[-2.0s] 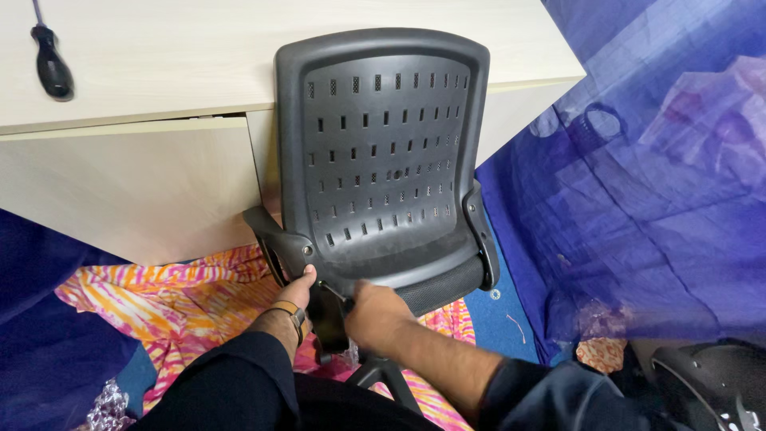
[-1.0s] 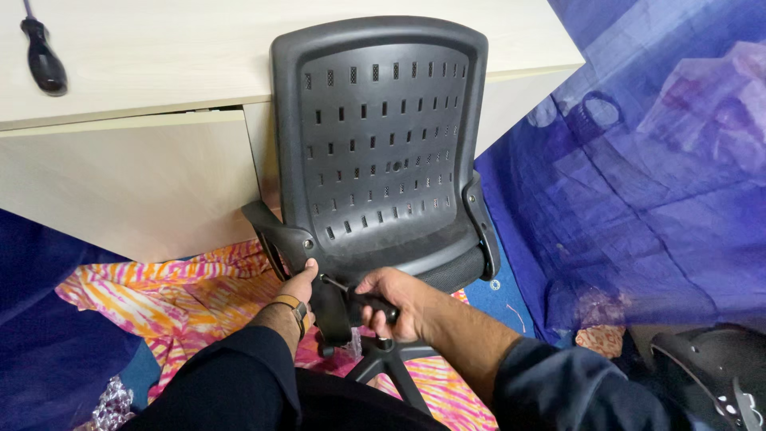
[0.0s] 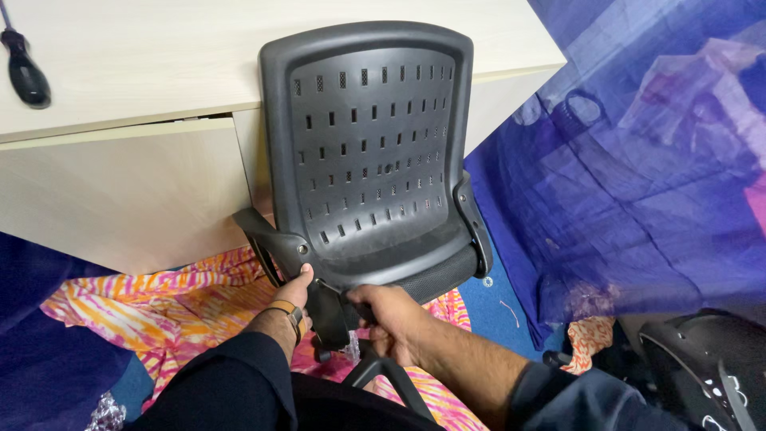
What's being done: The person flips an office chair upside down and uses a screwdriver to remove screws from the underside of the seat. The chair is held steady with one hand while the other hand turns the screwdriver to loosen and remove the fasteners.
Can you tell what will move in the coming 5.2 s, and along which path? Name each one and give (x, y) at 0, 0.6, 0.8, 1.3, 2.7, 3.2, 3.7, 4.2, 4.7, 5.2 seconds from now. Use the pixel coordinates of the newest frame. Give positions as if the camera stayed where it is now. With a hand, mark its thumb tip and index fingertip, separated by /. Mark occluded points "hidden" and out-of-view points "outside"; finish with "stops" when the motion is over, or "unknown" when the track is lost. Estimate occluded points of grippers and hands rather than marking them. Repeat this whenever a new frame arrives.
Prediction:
black-handled screwdriver with long silver shaft: (353, 304) (344, 291) (351, 295) (343, 297) (346, 305) (336, 298) (348, 313) (388, 336) (377, 353) (395, 403)
left hand: (310, 265)/(306, 280) (314, 263)/(306, 276) (313, 263)/(304, 280) (313, 261)/(309, 273) (316, 268)/(307, 279) (314, 267)/(313, 276) (312, 270)/(305, 287) (277, 304)/(277, 291) (368, 329)/(377, 343) (382, 371)/(399, 413)
right hand: (351, 294)/(359, 311) (350, 289)/(366, 303) (358, 290)/(363, 308) (368, 331)/(368, 325) (354, 320)/(357, 317) (353, 324)/(356, 308) (346, 307)/(350, 323) (390, 353)/(397, 366) (376, 396)/(383, 393) outside

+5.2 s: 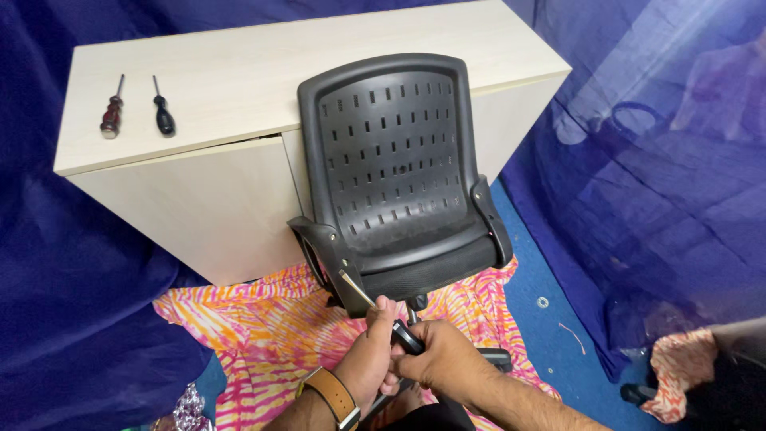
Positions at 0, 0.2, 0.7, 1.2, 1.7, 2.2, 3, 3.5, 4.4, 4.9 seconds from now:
black-handled screwdriver with long silver shaft: (396, 328) (413, 336) (481, 318) (547, 289) (526, 293) (527, 260) (465, 201) (461, 199) (459, 202) (498, 225)
left hand: (384, 301)/(401, 339) (405, 313)/(431, 338) (462, 348)/(475, 347) (531, 321)/(537, 314) (512, 323)/(509, 315) (485, 307)/(485, 307) (458, 297)/(458, 298) stops
right hand: (397, 366)/(402, 367) (408, 375)/(410, 378) (473, 349)/(475, 355) (553, 322)/(545, 320) (531, 324)/(525, 320) (518, 282)/(519, 283) (471, 220)/(474, 220) (466, 216)/(468, 215) (468, 217)/(472, 215) (507, 236)/(510, 228)

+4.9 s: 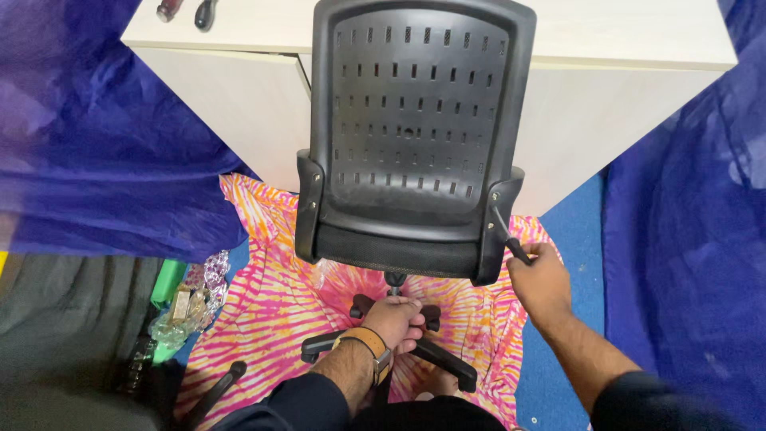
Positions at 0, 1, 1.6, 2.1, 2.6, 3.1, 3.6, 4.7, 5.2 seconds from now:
black-handled screwdriver with long silver shaft: (511, 242) (514, 264) (510, 239) (505, 245) (504, 247) (506, 248) (503, 245) (504, 242) (520, 250)
left hand: (417, 302)/(420, 305) (402, 300)/(406, 303) (400, 261)/(390, 244) (395, 280)/(390, 241) (386, 279)/(387, 242) (365, 229)/(373, 247) (358, 205)/(366, 232) (376, 223)/(375, 234) (376, 222)/(378, 239)
right hand: (514, 259)/(527, 252) (518, 278)/(529, 276) (523, 254)/(527, 240) (508, 251)/(519, 262) (511, 252)/(519, 260) (521, 260)/(534, 248) (512, 261)/(521, 252) (508, 260)/(513, 249) (528, 258)/(532, 259)

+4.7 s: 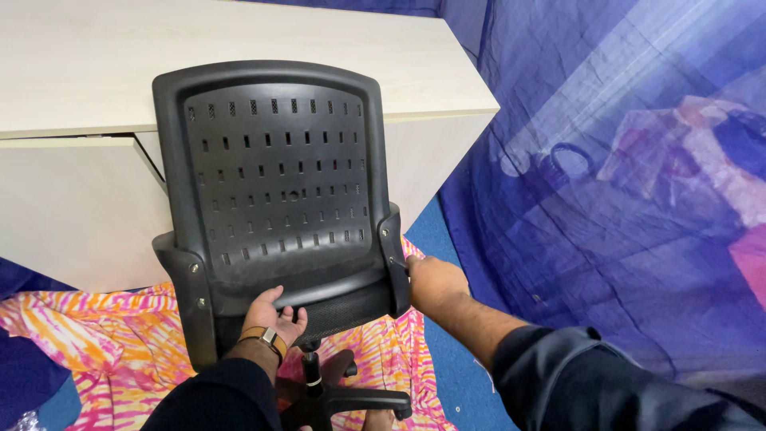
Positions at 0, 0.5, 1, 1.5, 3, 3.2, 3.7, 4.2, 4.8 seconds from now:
right hand: (415, 282)/(415, 271) (428, 274)/(431, 274) (418, 257)/(426, 263) (417, 264)/(417, 254) (416, 277)/(413, 274) (413, 256)/(418, 261) (420, 260)/(426, 241) (425, 265)/(433, 267) (413, 265)/(415, 265)

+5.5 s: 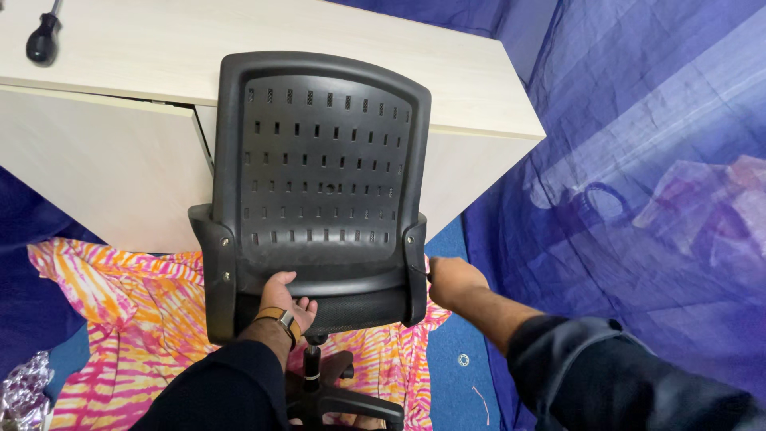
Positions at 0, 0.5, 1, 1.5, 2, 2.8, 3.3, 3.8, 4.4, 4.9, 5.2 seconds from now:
right hand: (439, 282)/(435, 274) (443, 282)/(438, 275) (439, 272)/(442, 281) (433, 287)/(438, 282) (442, 278)/(447, 289) (451, 281)/(447, 275) (445, 284)/(448, 296) (451, 286)/(443, 279) stops

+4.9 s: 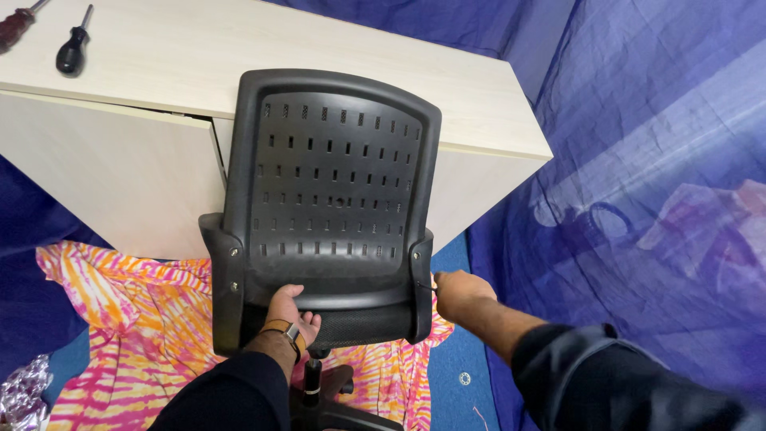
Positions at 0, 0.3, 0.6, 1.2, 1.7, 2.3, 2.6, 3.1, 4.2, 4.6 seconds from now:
right hand: (447, 296)/(444, 289) (444, 286)/(447, 292) (454, 301)/(450, 298) (443, 293)/(449, 303) (447, 304)/(450, 310) (454, 312)/(451, 311) (442, 303)/(445, 312) (456, 305)/(454, 295) (456, 306)/(455, 293) (439, 290)/(448, 300)

